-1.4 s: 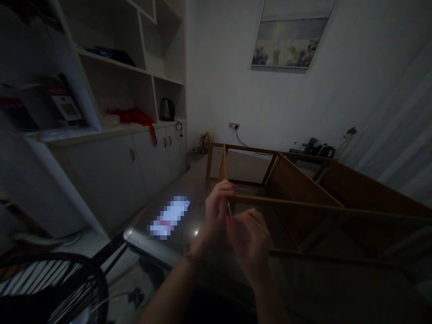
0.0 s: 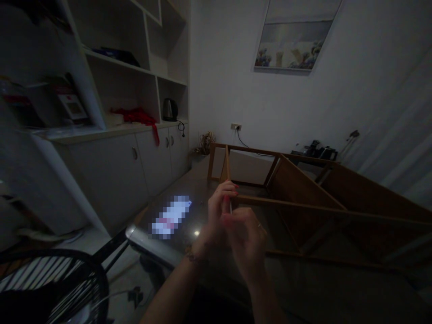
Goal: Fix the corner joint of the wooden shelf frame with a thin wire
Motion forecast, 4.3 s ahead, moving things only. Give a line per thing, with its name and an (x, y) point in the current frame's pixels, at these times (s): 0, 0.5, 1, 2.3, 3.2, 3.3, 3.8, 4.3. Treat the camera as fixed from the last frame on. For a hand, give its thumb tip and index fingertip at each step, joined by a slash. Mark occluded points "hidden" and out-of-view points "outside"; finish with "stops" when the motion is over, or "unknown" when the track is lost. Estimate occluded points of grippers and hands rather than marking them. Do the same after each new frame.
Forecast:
right hand: (227, 220)/(225, 222) (226, 217)/(221, 219) (227, 218)/(222, 224) (236, 221)/(231, 218) (234, 221)/(234, 226) (236, 222)/(235, 217) (236, 225)/(224, 215) (229, 225)/(224, 217)

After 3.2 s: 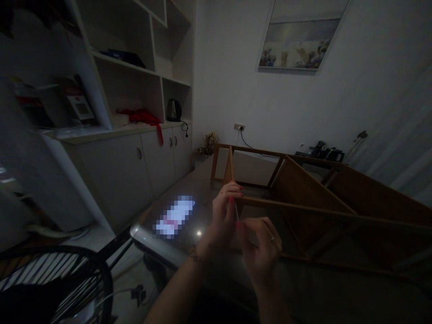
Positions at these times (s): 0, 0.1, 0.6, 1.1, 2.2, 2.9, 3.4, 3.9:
right hand: (239, 223)/(239, 228) (241, 224)/(240, 219) (241, 227)/(229, 216) (234, 227)/(229, 219) (229, 219)/(229, 220) (229, 219)/(231, 223) (230, 220)/(235, 227) (239, 224)/(230, 225)

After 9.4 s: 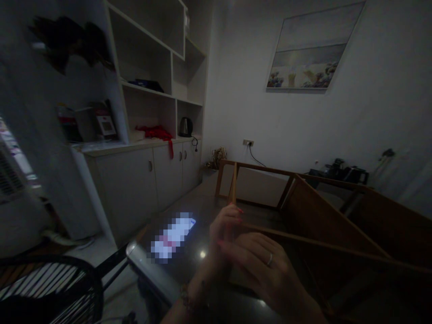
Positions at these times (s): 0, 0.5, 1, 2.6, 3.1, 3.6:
right hand: (235, 257)/(220, 248) (237, 260)/(220, 247) (239, 256)/(222, 246) (233, 259)/(222, 252) (239, 258)/(227, 255) (234, 260)/(230, 261)

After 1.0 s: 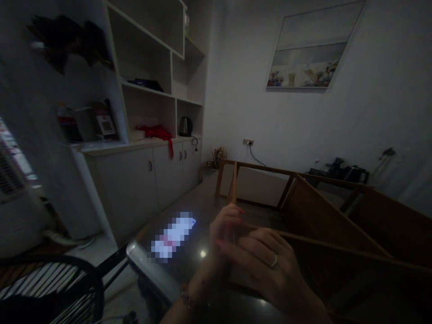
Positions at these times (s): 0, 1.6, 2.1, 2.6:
right hand: (240, 256)/(222, 245) (234, 259)/(223, 251) (239, 257)/(228, 255) (234, 260)/(231, 261)

